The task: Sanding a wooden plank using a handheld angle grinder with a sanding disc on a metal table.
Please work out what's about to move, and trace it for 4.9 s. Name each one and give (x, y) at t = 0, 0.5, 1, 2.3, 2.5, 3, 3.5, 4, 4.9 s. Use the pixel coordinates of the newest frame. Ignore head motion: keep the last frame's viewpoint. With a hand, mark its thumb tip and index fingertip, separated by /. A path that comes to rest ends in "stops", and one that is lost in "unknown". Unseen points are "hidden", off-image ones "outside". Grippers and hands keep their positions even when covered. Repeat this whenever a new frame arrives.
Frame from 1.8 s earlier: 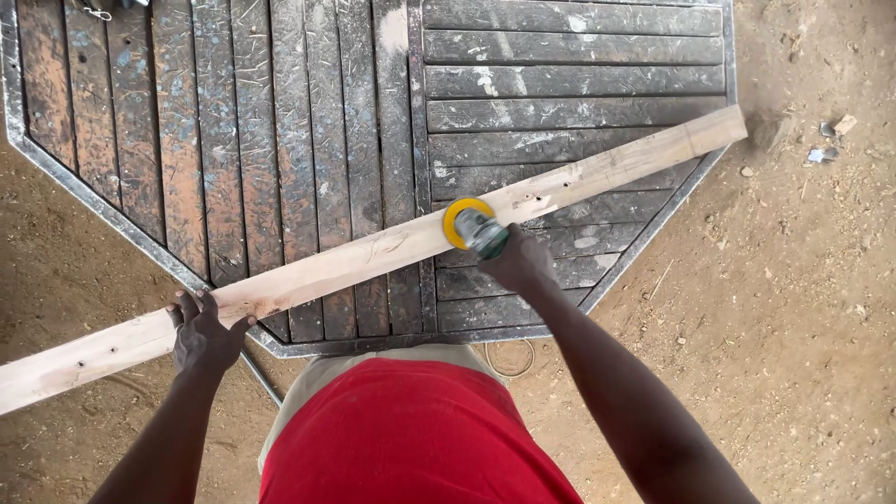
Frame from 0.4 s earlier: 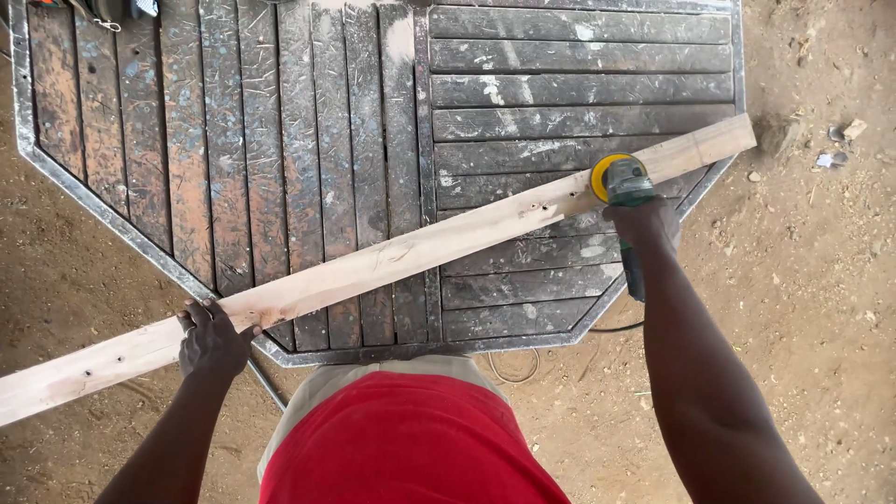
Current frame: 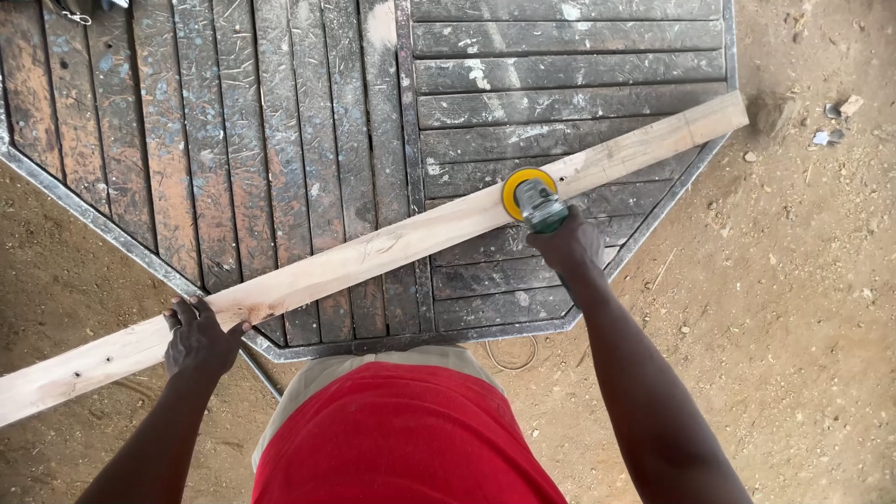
long pale wooden plank: (356, 260) (355, 259) (357, 260) (355, 262) (357, 262) (357, 260) (357, 262) (358, 263) (328, 274)
green angle grinder with yellow sanding disc: (547, 216) (569, 231) (600, 210) (634, 199) (582, 211) (618, 197) (509, 227) (561, 207) (538, 227)
left hand: (248, 321)/(193, 300) (246, 322)/(193, 297) (246, 323)/(193, 298) (247, 323)/(191, 299) (248, 323)/(193, 299) (249, 323)/(195, 301) (249, 323)/(194, 301) (249, 324)/(196, 301) (228, 354)/(195, 313)
right hand: (526, 240)/(557, 222) (546, 251)/(577, 225) (575, 233)/(601, 218) (606, 217)/(637, 213) (565, 237)/(585, 201) (591, 218)/(622, 206) (488, 251)/(522, 231) (530, 232)/(566, 217) (510, 243)/(545, 236)

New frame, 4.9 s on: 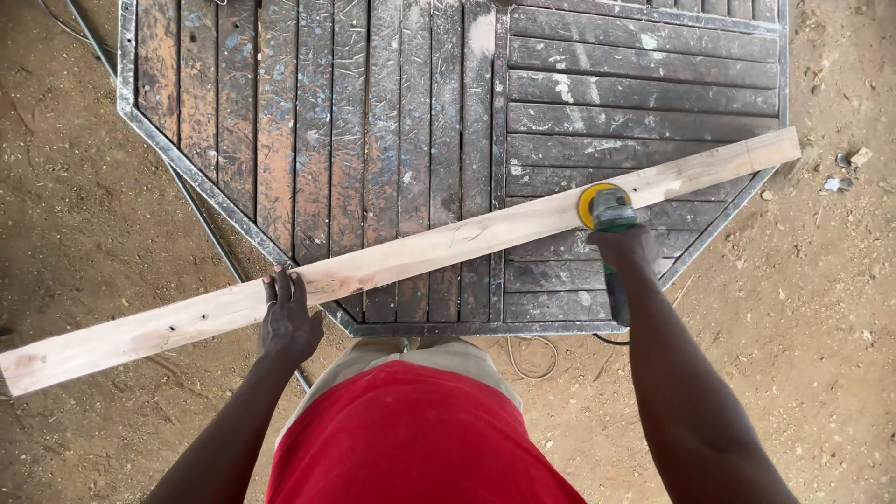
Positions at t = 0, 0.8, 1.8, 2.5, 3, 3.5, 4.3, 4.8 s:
long pale wooden plank: (420, 252) (396, 258) stops
green angle grinder with yellow sanding disc: (616, 227) (461, 262) (517, 259) (526, 256) (464, 280) (477, 273) (454, 287) (386, 285)
left hand: (325, 317)/(296, 276) (311, 334)/(286, 294) (308, 332)/(287, 292) (305, 335)/(285, 293) (305, 334)/(289, 293) (297, 334)/(289, 292) (224, 333)/(197, 301) (228, 338)/(200, 300)
right hand: (589, 240)/(619, 236) (434, 280)/(475, 261) (492, 282)/(522, 265) (496, 274)/(534, 260) (441, 301)/(481, 285) (454, 302)/(489, 274) (434, 321)/(464, 285) (368, 316)/(406, 278)

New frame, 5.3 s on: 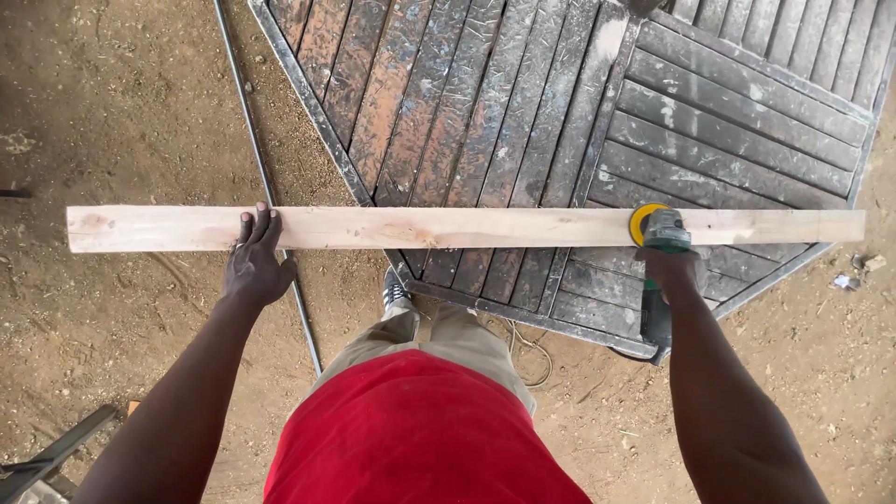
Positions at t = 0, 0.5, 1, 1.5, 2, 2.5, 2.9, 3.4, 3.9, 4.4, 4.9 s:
long pale wooden plank: (473, 228) (471, 226) (468, 226) (515, 225) stops
green angle grinder with yellow sanding disc: (666, 246) (421, 228) (541, 228) (759, 266) (596, 251) (743, 266) (622, 272) (716, 252) (641, 239) (686, 236) (738, 238)
left hand: (293, 263)/(276, 213) (292, 263)/(276, 212) (295, 257)/(273, 206) (476, 265)/(468, 222) (478, 263)/(475, 229) (466, 264)/(473, 229) (456, 262)/(469, 229) (456, 267)/(468, 234) (454, 267)/(467, 234) (465, 274)/(472, 237) (463, 274)/(469, 236)
right hand: (638, 253)/(678, 257) (410, 256)/(443, 218) (523, 250)/(555, 228) (728, 271)/(764, 278) (583, 273)/(608, 257) (720, 281)/(745, 273) (610, 291)/(630, 276) (689, 265)/(710, 262) (617, 256)/(645, 241) (658, 254)/(687, 245) (709, 252)/(733, 246)

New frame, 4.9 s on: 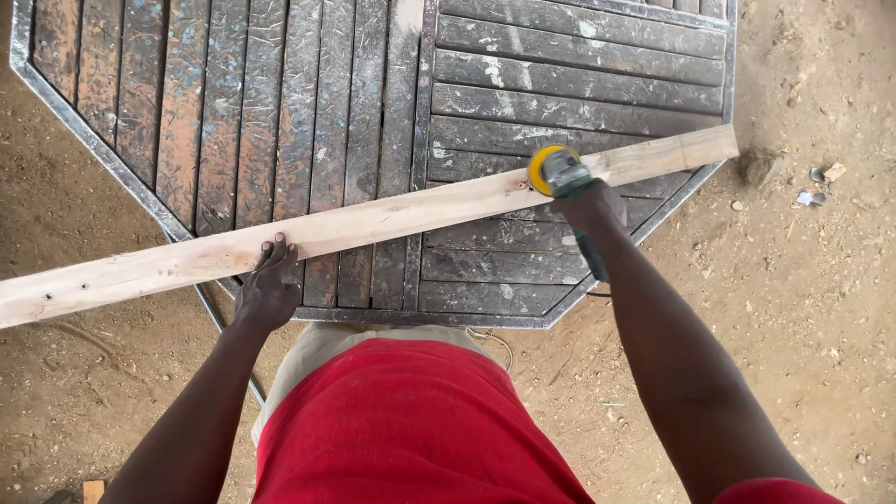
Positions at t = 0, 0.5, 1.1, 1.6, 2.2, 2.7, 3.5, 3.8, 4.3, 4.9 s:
green angle grinder with yellow sanding disc: (573, 186) (637, 174) (559, 201) (594, 203) (654, 198) (666, 203) (673, 193) (588, 203) (667, 186) (688, 173)
right hand: (544, 208)/(577, 195) (611, 189)/(641, 184) (534, 222)/(563, 207) (566, 226)/(593, 214) (621, 213)/(658, 208) (641, 215)/(667, 212) (644, 203)/(673, 205) (565, 221)/(594, 199) (636, 203)/(664, 200) (657, 181)/(685, 192)

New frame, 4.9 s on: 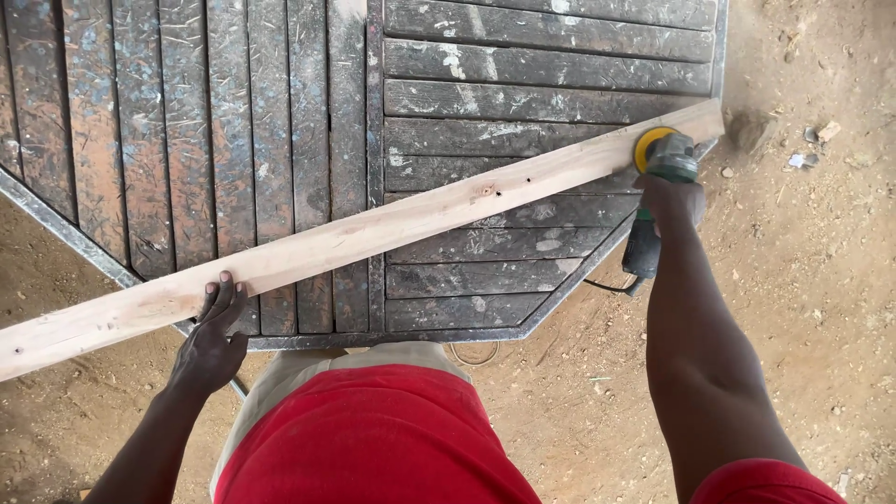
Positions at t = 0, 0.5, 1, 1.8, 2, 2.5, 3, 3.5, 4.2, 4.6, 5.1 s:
long pale wooden plank: (316, 249) (320, 249) (317, 249) (318, 248) (318, 248) (316, 249) (314, 249) (315, 247) (310, 251) (303, 250) (288, 258)
green angle grinder with yellow sanding disc: (669, 174) (607, 168) (574, 193) (539, 200) (583, 181) (552, 188) (568, 196) (472, 230) (621, 166) (401, 228) (451, 234)
left hand: (241, 338)/(247, 288) (236, 339)/(240, 286) (234, 339)/(241, 284) (232, 339)/(239, 284) (233, 337)/(241, 285) (233, 338)/(241, 285) (237, 337)/(245, 287) (236, 336)/(245, 286) (237, 336)/(245, 285) (239, 335)/(244, 283) (121, 352)/(77, 323)
right hand: (636, 183)/(666, 192) (582, 194)/(606, 181) (556, 221)/(576, 197) (522, 230)/(549, 199) (559, 207)/(589, 190) (527, 215)/(553, 203) (539, 219)/(574, 202) (458, 258)/(487, 232) (597, 185)/(627, 176) (381, 262)/(421, 226) (429, 263)/(466, 236)

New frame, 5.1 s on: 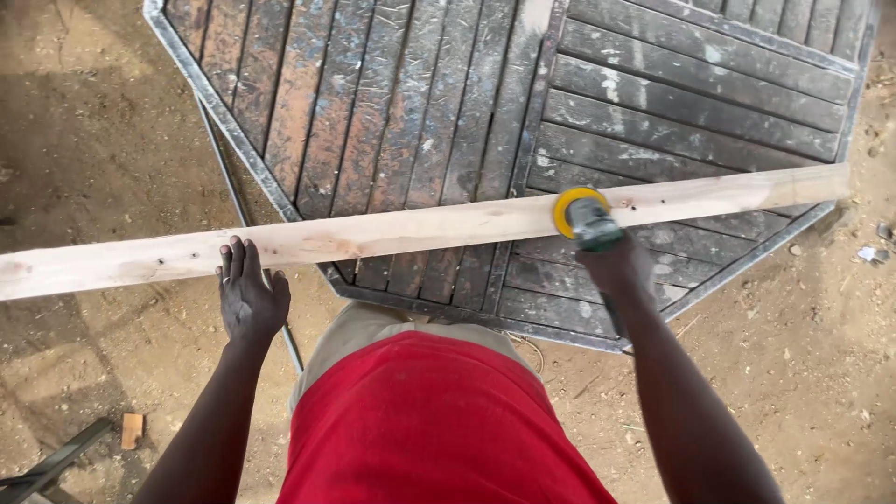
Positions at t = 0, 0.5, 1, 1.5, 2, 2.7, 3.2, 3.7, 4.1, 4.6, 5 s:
long pale wooden plank: (431, 228) (430, 231) (431, 230) (421, 230) (425, 228) (417, 227) (414, 223) (438, 207) (459, 222) stops
green angle grinder with yellow sanding disc: (598, 234) (427, 245) (349, 250) (356, 261) (293, 277) (501, 265) (468, 258) (736, 255) (838, 302) (816, 357) (825, 327)
left hand: (281, 277)/(250, 243) (193, 259)/(163, 231) (199, 279)/(166, 232) (188, 276)/(173, 231) (167, 277)/(170, 234) (181, 266)/(169, 228) (302, 270)/(289, 227) (460, 281)/(450, 239) (579, 294)/(584, 252) (599, 333)/(593, 297) (643, 289)/(644, 258)
right hand: (574, 256)/(607, 240) (398, 273)/(447, 246) (324, 282)/(373, 244) (338, 293)/(380, 259) (286, 307)/(317, 266) (468, 287)/(509, 271) (449, 281)/(488, 251) (706, 271)/(732, 259) (811, 301)/(823, 304) (793, 350)/(786, 347) (803, 336)/(797, 334)

